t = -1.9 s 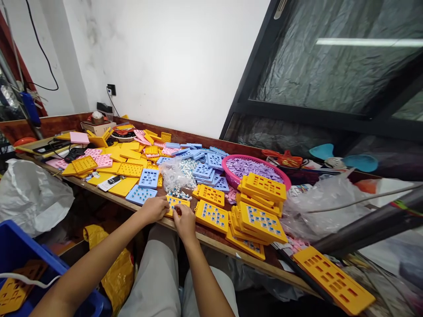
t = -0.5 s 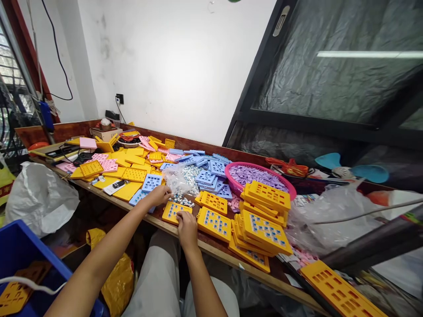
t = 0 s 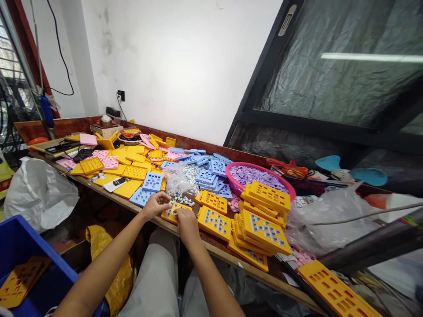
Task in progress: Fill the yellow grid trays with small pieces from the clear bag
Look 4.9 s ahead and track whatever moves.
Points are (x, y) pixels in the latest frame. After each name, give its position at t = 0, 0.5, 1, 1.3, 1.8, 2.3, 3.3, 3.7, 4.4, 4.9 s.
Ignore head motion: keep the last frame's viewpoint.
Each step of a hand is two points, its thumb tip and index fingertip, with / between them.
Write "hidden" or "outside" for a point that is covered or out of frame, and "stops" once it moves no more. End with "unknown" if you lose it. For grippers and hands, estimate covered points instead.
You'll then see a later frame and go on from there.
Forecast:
left hand: (173, 205)/(171, 201) (172, 206)/(176, 204) (171, 205)/(175, 205) (170, 205)/(173, 204) (169, 205)/(173, 205) (180, 217)/(183, 217) (182, 216)/(182, 219) (183, 224)/(183, 222) (179, 225)/(184, 218) (177, 222)/(180, 210)
right hand: (178, 215)/(174, 214) (178, 217)/(177, 220) (180, 218)/(180, 209) (175, 199)/(173, 197) (179, 199)/(177, 200) (186, 216)/(186, 218) (186, 214)/(187, 218) (186, 216)/(186, 219) (179, 225)/(180, 222) (198, 236)/(199, 221)

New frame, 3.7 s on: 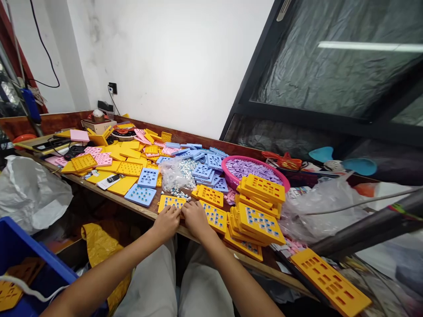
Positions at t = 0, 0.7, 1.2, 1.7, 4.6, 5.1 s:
yellow grid tray with blue pieces: (172, 207) (172, 205) (174, 207) (173, 207) (212, 210) (212, 210)
left hand: (180, 219)/(179, 217) (175, 219)/(180, 213) (173, 216)/(176, 205) (183, 211)/(183, 213) (254, 305)/(259, 301) unknown
right hand: (183, 211)/(183, 213) (175, 220)/(176, 216) (194, 230)/(195, 215) (210, 261)/(209, 250) outside unknown

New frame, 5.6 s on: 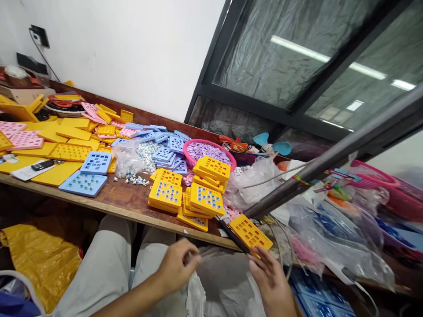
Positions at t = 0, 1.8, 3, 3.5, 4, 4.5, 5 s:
yellow grid tray with blue pieces: (166, 193) (166, 193) (166, 193) (166, 193) (166, 193) (166, 193) (191, 197)
tall stack of filled yellow trays: (203, 203) (213, 216) (201, 311) (197, 299) hidden hidden hidden
short stack of filled yellow trays: (165, 199) (165, 199) (165, 199) (165, 199) (165, 199) (165, 199) (189, 203)
white woven sack: (225, 286) (225, 286) hidden outside outside (205, 276) (205, 276)
left hand: (198, 257)/(199, 256) (216, 249)/(195, 204) outside outside outside (157, 202)/(155, 192) (182, 215)/(179, 196)
right hand: (252, 262)/(257, 246) (230, 214)/(220, 211) unknown

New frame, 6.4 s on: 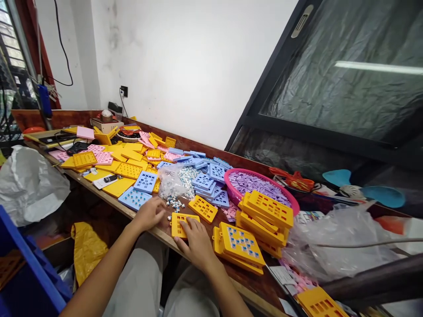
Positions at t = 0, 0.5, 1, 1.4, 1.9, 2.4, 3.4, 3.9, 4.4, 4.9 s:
left hand: (165, 212)/(167, 210) (163, 216)/(170, 212) (165, 210)/(170, 209) (175, 211)/(177, 209) (176, 216)/(182, 212) (178, 213)/(182, 212) (177, 210)/(178, 214) (178, 210)/(179, 213) (182, 221)/(184, 214) (160, 198)/(162, 199)
right hand: (177, 235)/(179, 221) (180, 207)/(179, 208) (180, 207)/(179, 207) (185, 210)/(180, 209) (185, 216)/(180, 214) (184, 214)/(180, 214) (183, 213)/(179, 213) (186, 201)/(184, 202) (189, 208)/(185, 207) (190, 212)/(186, 210)

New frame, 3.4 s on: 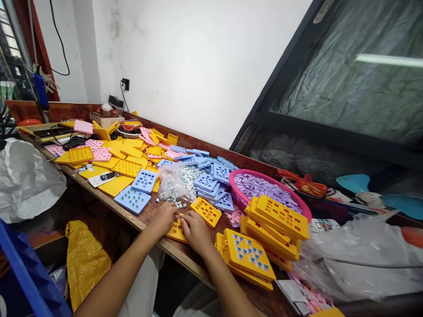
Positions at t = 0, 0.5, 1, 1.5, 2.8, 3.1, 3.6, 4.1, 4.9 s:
left hand: (176, 213)/(177, 217) (178, 214)/(179, 217) (182, 227)/(185, 219) (159, 199)/(161, 200) (177, 221)/(181, 222) (177, 221)/(179, 222) (175, 219)/(177, 221) (177, 230)/(179, 226) (167, 204)/(172, 202)
right hand: (184, 217)/(179, 216) (187, 203)/(185, 205) (190, 212)/(186, 210) (191, 216)/(187, 214) (180, 209)/(173, 207) (177, 208)/(173, 209) (190, 225)/(187, 227) (192, 224)/(189, 228) (180, 211)/(180, 212)

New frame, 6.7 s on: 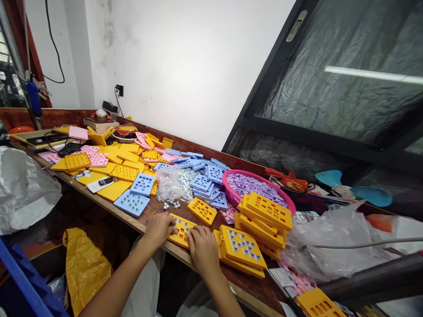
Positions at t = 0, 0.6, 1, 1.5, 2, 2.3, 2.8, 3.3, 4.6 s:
yellow grid tray: (181, 232) (181, 232) (180, 233) (181, 233) (179, 232) (178, 231) (178, 230) (177, 230) (181, 223)
left hand: (174, 229)/(175, 226) (175, 229)/(173, 227) (172, 226)/(174, 229) (173, 224)/(173, 228) (171, 226)/(173, 231) (172, 227)/(172, 231) (178, 244)/(178, 237) (165, 210)/(167, 208) (174, 222)/(175, 221)
right hand: (190, 233)/(188, 233) (189, 231)/(189, 234) (176, 205)/(178, 206) (183, 217)/(178, 214) (183, 229)/(181, 230) (184, 229)/(181, 229) (182, 233)/(180, 232) (178, 234)/(179, 238) (178, 204)/(175, 203)

